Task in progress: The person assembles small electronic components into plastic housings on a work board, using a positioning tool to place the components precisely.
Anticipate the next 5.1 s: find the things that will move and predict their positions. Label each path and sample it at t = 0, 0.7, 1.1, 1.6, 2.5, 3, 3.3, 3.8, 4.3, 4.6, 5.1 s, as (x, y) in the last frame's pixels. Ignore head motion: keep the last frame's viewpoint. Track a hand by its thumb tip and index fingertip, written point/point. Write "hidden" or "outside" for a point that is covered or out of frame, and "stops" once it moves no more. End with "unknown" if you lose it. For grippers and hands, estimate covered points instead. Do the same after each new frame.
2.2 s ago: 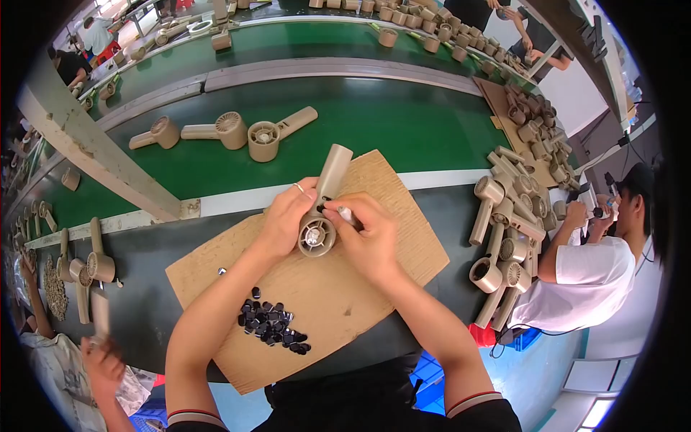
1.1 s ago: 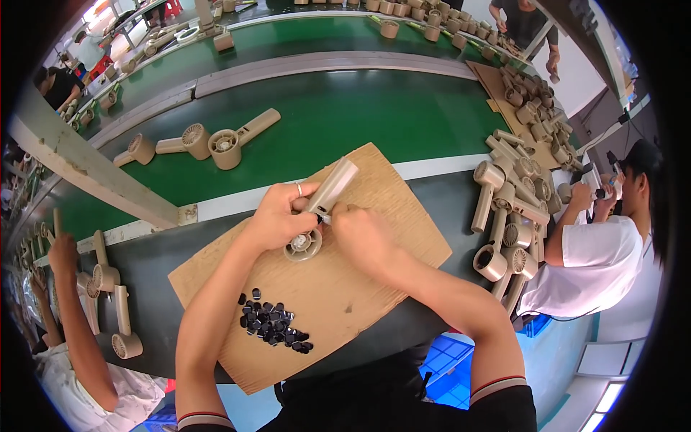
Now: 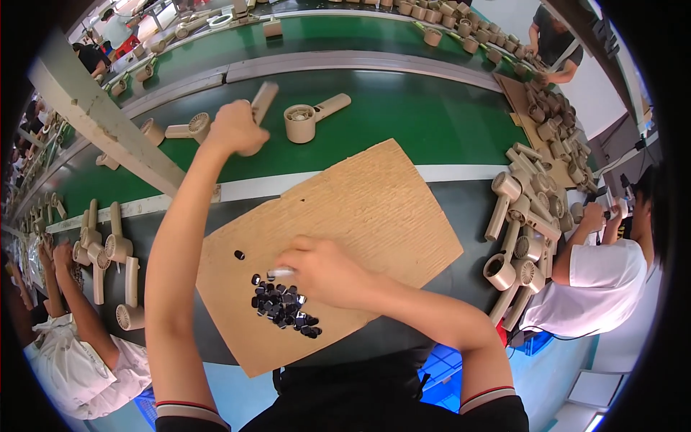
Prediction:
beige plastic fan housing: (257, 114) (324, 160) (341, 175) (350, 188) (347, 196) (346, 197) (336, 183) (304, 114) (298, 119) stops
beige plastic fan housing: (502, 201) (502, 201) (502, 201) (502, 201) (502, 201) (502, 201) (502, 201) (505, 195) (352, 205) (281, 161) (335, 177)
small white positioning tool: (281, 272) (356, 224) (385, 214) (364, 207) (353, 207) (347, 209) (344, 178) (364, 178) (386, 179) (298, 296) (374, 215)
small black oval component: hidden hidden (367, 214) (349, 198) (343, 206) (339, 207) hidden hidden hidden hidden hidden
left hand: (254, 135)/(245, 117) (307, 141)/(333, 145) (328, 169)/(340, 164) (336, 187)/(347, 170) (339, 206)/(357, 180) (331, 204)/(348, 180) (324, 189)/(338, 160) (314, 98)/(310, 102) (333, 136)/(375, 174) (262, 139)/(295, 143) (323, 164)/(331, 150)
right hand: (292, 271)/(282, 268) (361, 229)/(359, 223) (372, 226)/(371, 218) (365, 202)/(359, 194) (363, 215)/(369, 210) (363, 218)/(368, 210) (332, 185)/(336, 181) (486, 221)/(500, 217) (392, 175)/(384, 155) (312, 288)/(295, 282) (363, 219)/(363, 204)

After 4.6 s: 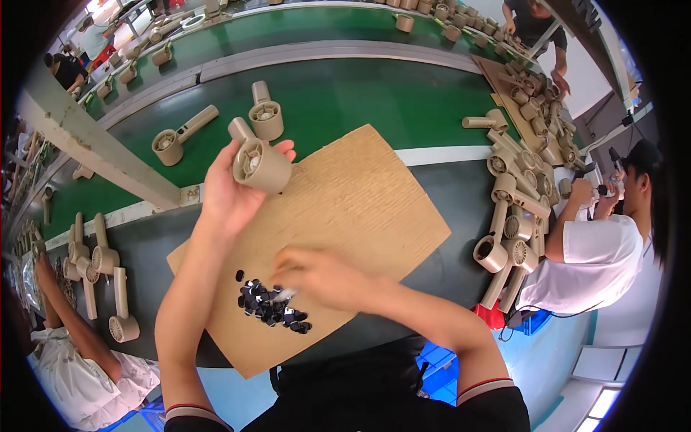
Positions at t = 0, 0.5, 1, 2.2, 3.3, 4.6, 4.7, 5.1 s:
beige plastic fan housing: (255, 158) (312, 169) (320, 178) (319, 186) (220, 121) stops
beige plastic fan housing: (486, 121) (486, 121) (486, 121) (486, 121) (360, 112) (333, 178) stops
small white positioning tool: (284, 294) (354, 205) (342, 198) (325, 198) (397, 71) (360, 182) (364, 183) (353, 197)
small black oval component: hidden (335, 198) (319, 186) (316, 196) hidden hidden hidden hidden
left hand: (235, 137)/(269, 139) (298, 158)/(306, 143) (306, 171)/(319, 147) (307, 197)/(326, 157) (292, 83)/(318, 92) (321, 164)/(332, 148) (321, 164)/(332, 148) (325, 180)/(339, 148)
right hand: (297, 284)/(279, 279) (343, 210)/(341, 195) (339, 193)/(329, 185) (340, 209)/(342, 206) (372, 88)/(374, 93) (348, 185)/(346, 177) (349, 185)/(347, 177) (344, 196)/(341, 185)

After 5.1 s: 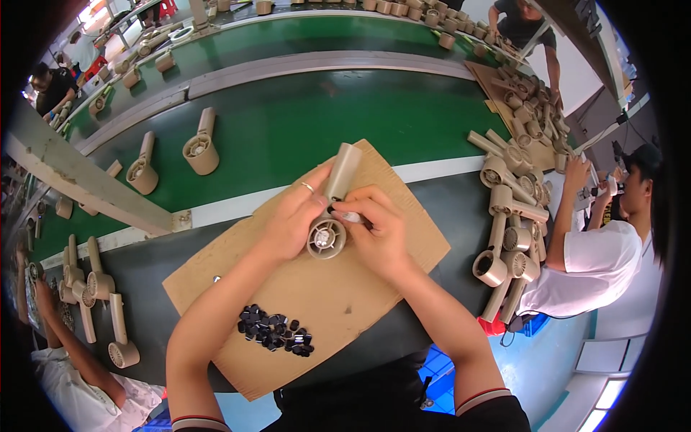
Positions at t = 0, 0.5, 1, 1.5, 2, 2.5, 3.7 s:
beige plastic fan housing: (334, 202) (326, 204) (329, 205) (315, 211) (261, 125) (209, 134) (209, 134)
beige plastic fan housing: (487, 146) (487, 146) (487, 146) (473, 134) (466, 128) (334, 133) (331, 185)
small white positioning tool: (350, 217) (343, 212) (332, 218) (361, 189) (428, 122) (371, 106) (350, 198)
left hand: (320, 201)/(334, 166) (314, 213)/(331, 169) (314, 213)/(336, 175) (344, 206)/(351, 163) (265, 122)/(252, 106) (318, 113)/(357, 132) (316, 182)/(331, 165)
right hand: (341, 216)/(337, 206) (346, 219)/(356, 217) (347, 228)/(352, 221) (346, 195)/(340, 189) (426, 140)/(437, 130) (356, 118)/(344, 117) (339, 197)/(336, 189)

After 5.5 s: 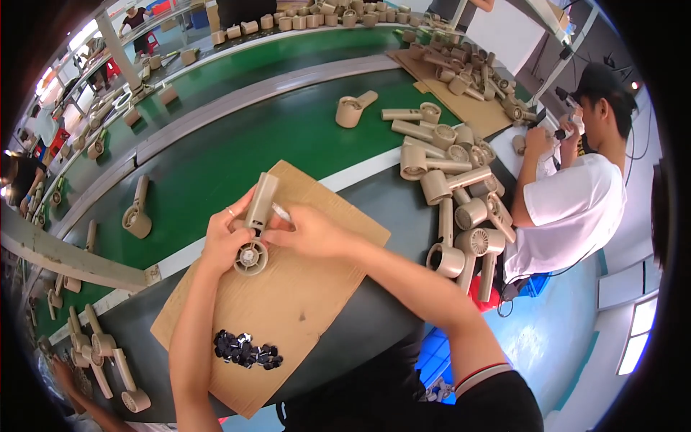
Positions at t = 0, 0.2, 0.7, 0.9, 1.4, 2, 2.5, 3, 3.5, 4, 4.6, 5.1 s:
beige plastic fan housing: (257, 225) (258, 216) (97, 231) stops
beige plastic fan housing: (353, 108) (353, 108) (323, 116) (180, 191) (211, 202) (218, 218) (211, 219) (231, 205) (261, 212) (255, 207) (259, 215) (268, 209)
small white positioning tool: (281, 212) (270, 202) (332, 99) (243, 185) (239, 350) (286, 296) (294, 276) (266, 227) (283, 249) (286, 233) (278, 238) (284, 204)
small black oval component: hidden hidden hidden hidden hidden hidden hidden (257, 222) (262, 238) (266, 236) (266, 236) hidden
left hand: (255, 231)/(261, 188) (246, 223)/(244, 179) (198, 156)/(194, 142) (199, 159)/(233, 158) (207, 181)/(230, 180) (230, 187)/(256, 192) (231, 193)/(255, 198) (248, 211)/(264, 197) (253, 251)/(256, 207) (259, 238)/(271, 202) (261, 238)/(280, 209) (260, 224)/(270, 197)
right hand: (278, 232)/(279, 230) (252, 213)/(258, 210) (325, 122)/(334, 106) (242, 195)/(238, 171) (263, 344)/(253, 334) (306, 291)/(294, 282) (304, 280)/(297, 270) (277, 227)/(263, 218) (288, 245)/(263, 226) (288, 234)/(299, 229) (296, 243)/(300, 239) (267, 219)/(270, 209)

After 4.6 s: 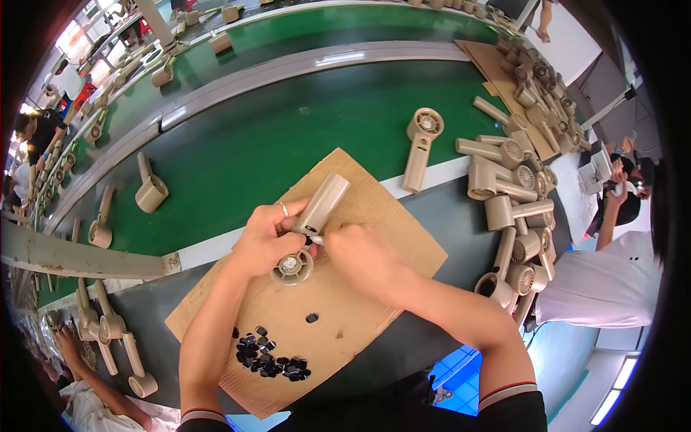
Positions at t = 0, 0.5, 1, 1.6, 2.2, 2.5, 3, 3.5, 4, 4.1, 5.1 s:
beige plastic fan housing: (309, 229) (319, 221) (202, 157) (92, 222) stops
beige plastic fan housing: (421, 144) (421, 144) (421, 144) (385, 158) (210, 169) (264, 200) (306, 218) (313, 228) (306, 227) (308, 231) (302, 210)
small white positioning tool: (317, 240) (332, 205) (354, 221) (372, 235) (320, 336) (304, 320) (362, 251) (337, 234) (344, 236) (333, 236) (322, 198)
small black oval component: (312, 318) (312, 318) (312, 318) (312, 318) (312, 318) (326, 292) (350, 246) (309, 234) (305, 238) (308, 240) hidden
left hand: (301, 243)/(326, 209) (301, 224)/(315, 192) (187, 150)/(183, 136) (396, 138)/(391, 120) (199, 164)/(214, 159) (236, 175)/(265, 182) (271, 210)/(292, 188) (297, 224)/(304, 201) (298, 234)/(307, 191) (299, 241)/(311, 197) (295, 217)/(297, 179)
right hand: (337, 248)/(342, 243) (310, 220)/(313, 207) (339, 217)/(349, 237) (357, 226)/(356, 235) (315, 331)/(304, 322) (322, 316)/(308, 313) (350, 251)/(353, 240) (324, 236)/(320, 226) (328, 246)/(325, 238) (331, 240)/(338, 236) (299, 203)/(305, 201)

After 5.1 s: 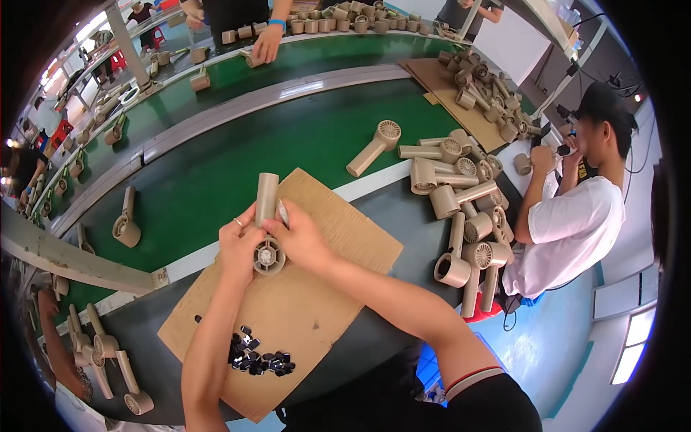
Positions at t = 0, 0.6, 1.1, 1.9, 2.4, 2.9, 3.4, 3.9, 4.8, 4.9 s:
beige plastic fan housing: (268, 224) (128, 224) stops
beige plastic fan housing: (376, 147) (301, 172) (163, 233) (323, 351) (253, 255) (264, 237) (278, 245) (271, 250) (259, 249) (272, 244)
small white positioning tool: (283, 212) (319, 152) (248, 314) (322, 212) (351, 204) (312, 238) (302, 258) (299, 260) (293, 234) (282, 232)
small black oval component: hidden hidden hidden (303, 213) (327, 200) (287, 241) (279, 252) (274, 259) (258, 256) (268, 251)
left hand: (263, 231)/(261, 200) (206, 155)/(211, 142) (158, 222)/(193, 210) (324, 326)/(333, 306) (287, 269)/(291, 253) (260, 233)/(269, 231) (268, 240)/(278, 226) (267, 257)/(269, 218) (255, 257)/(261, 223) (260, 250)/(267, 218)
right hand: (264, 217)/(270, 217) (318, 155)/(304, 169) (249, 329)/(244, 316) (305, 216)/(311, 213) (330, 204)/(336, 199) (294, 245)/(292, 239) (294, 255)/(288, 247) (294, 261)/(285, 255) (286, 253)/(290, 251) (266, 241)/(269, 243)

